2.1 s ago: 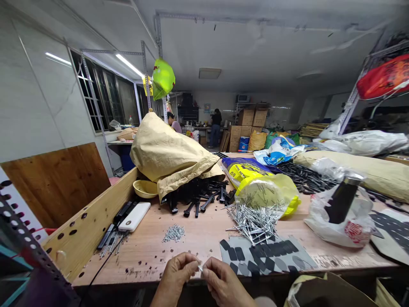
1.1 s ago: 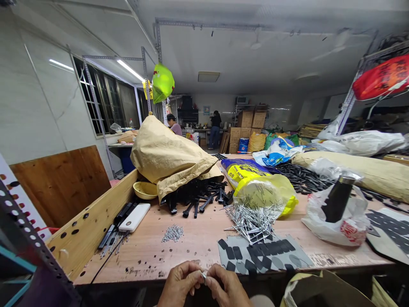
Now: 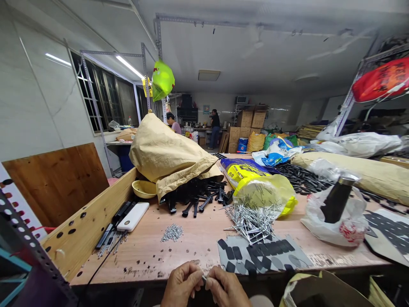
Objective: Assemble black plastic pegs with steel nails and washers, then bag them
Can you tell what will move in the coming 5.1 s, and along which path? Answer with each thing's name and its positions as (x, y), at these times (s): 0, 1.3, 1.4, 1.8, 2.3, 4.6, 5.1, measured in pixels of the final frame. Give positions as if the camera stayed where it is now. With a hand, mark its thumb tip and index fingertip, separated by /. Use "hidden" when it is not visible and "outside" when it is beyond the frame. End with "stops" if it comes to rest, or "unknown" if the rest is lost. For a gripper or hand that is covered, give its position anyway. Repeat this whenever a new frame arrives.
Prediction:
left hand: (204, 270)/(200, 282) (205, 270)/(203, 278) (204, 271)/(202, 274) (202, 268)/(199, 261) (205, 268)/(205, 277) (184, 215)/(193, 212) (191, 209)/(196, 207)
right hand: (205, 279)/(208, 292) (205, 278)/(205, 293) (204, 279)/(205, 293) (204, 278)/(206, 291) (206, 276)/(207, 291) (212, 208)/(202, 201) (212, 196)/(211, 197)

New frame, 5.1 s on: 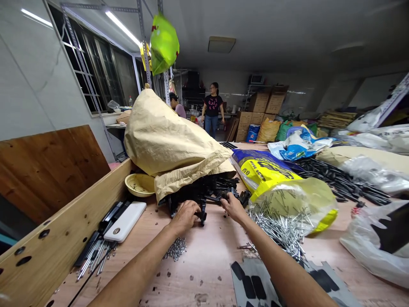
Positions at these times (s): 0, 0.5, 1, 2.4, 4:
bunch of black plastic pegs: (200, 215) (207, 209) (196, 221) (180, 256) (214, 263)
black plastic peg: hidden hidden (212, 209) (207, 216) hidden
left hand: (196, 217)/(202, 215) (207, 219)/(205, 213) (204, 212)/(202, 212) (191, 245)/(191, 239) (227, 265)/(218, 245)
right hand: (222, 200)/(220, 201) (211, 206)/(214, 206) (212, 214)/(210, 206) (214, 218)/(209, 211) (245, 249)/(242, 239)

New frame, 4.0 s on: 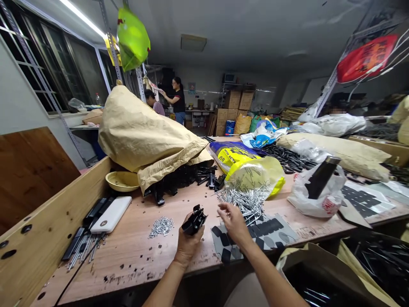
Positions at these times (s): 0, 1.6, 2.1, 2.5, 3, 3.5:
right hand: (219, 214)/(217, 208) (218, 199)/(216, 193) (199, 217)/(192, 212) (221, 202)/(222, 201) (216, 194)/(216, 185) (217, 202)/(213, 195)

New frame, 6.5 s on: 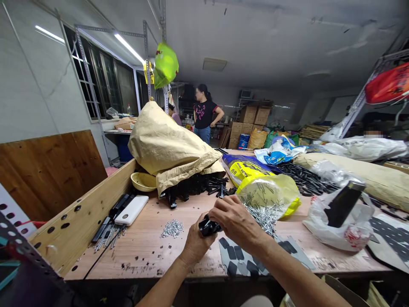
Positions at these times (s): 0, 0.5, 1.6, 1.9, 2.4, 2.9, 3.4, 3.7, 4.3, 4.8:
bunch of black plastic pegs: (208, 226) (209, 218) (204, 217) (204, 219) (199, 207) (220, 226) (217, 229) (215, 225) stops
left hand: (215, 234)/(216, 221) (223, 226)/(216, 210) (220, 225)/(209, 204) (217, 226)/(207, 206) (211, 211)/(205, 196) (225, 237)/(225, 215) (213, 232)/(209, 209) (172, 236)/(173, 228) (175, 241)/(177, 242) (184, 238)/(181, 241)
right hand: (210, 217)/(211, 222) (228, 205)/(223, 190) (233, 199)/(220, 190) (226, 206)/(218, 200) (233, 218)/(226, 214) (236, 233)/(230, 229) (235, 239)/(231, 232) (211, 240)/(207, 235) (200, 239)/(200, 241) (198, 246)/(195, 250)

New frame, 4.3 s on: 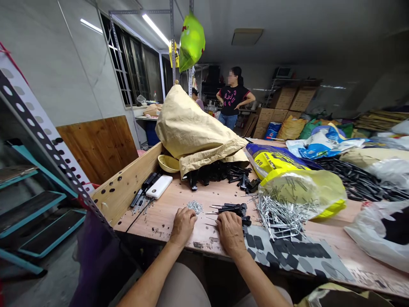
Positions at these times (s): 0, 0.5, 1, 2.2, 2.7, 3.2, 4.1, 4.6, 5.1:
black plastic peg with steel nail: (217, 225) (213, 224) (217, 238) (218, 244) (220, 246) (220, 247) (323, 249) (262, 261) hidden
small steel washer: hidden (201, 216) (213, 233) (216, 239) (218, 241) (219, 244) hidden hidden hidden
left hand: (194, 217)/(197, 219) (204, 216)/(200, 218) (216, 229)/(211, 229) (218, 238)/(215, 242) (221, 238)/(217, 243) (220, 240)/(219, 239) (212, 241)/(208, 232) (208, 237)/(205, 229) (192, 215)/(196, 215)
right hand: (219, 220)/(218, 222) (217, 225)/(214, 229) (219, 239)/(215, 243) (216, 245)/(217, 256) (220, 245)/(220, 256) (221, 248)/(218, 254) (313, 253)/(308, 253) (264, 260)/(267, 270) (343, 304)/(340, 300)

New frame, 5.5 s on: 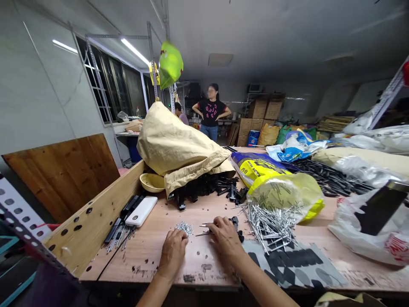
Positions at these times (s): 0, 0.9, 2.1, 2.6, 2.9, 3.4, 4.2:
black plastic peg with steel nail: (211, 226) (207, 251) (216, 264) (214, 264) (217, 267) (221, 263) (220, 266)
small steel washer: hidden (199, 245) (210, 257) (210, 259) (211, 260) (212, 255) (215, 259)
left hand: (185, 239)/(188, 244) (203, 242)/(200, 241) (213, 258)/(211, 256) (212, 256)/(211, 259) (214, 257)/(211, 262) (214, 256)/(212, 252) (218, 261)/(217, 252)
right hand: (212, 236)/(208, 231) (211, 253)/(210, 260) (218, 265)/(220, 278) (216, 266)/(219, 279) (219, 267)/(220, 281) (221, 265)/(219, 265) (221, 266)/(222, 281)

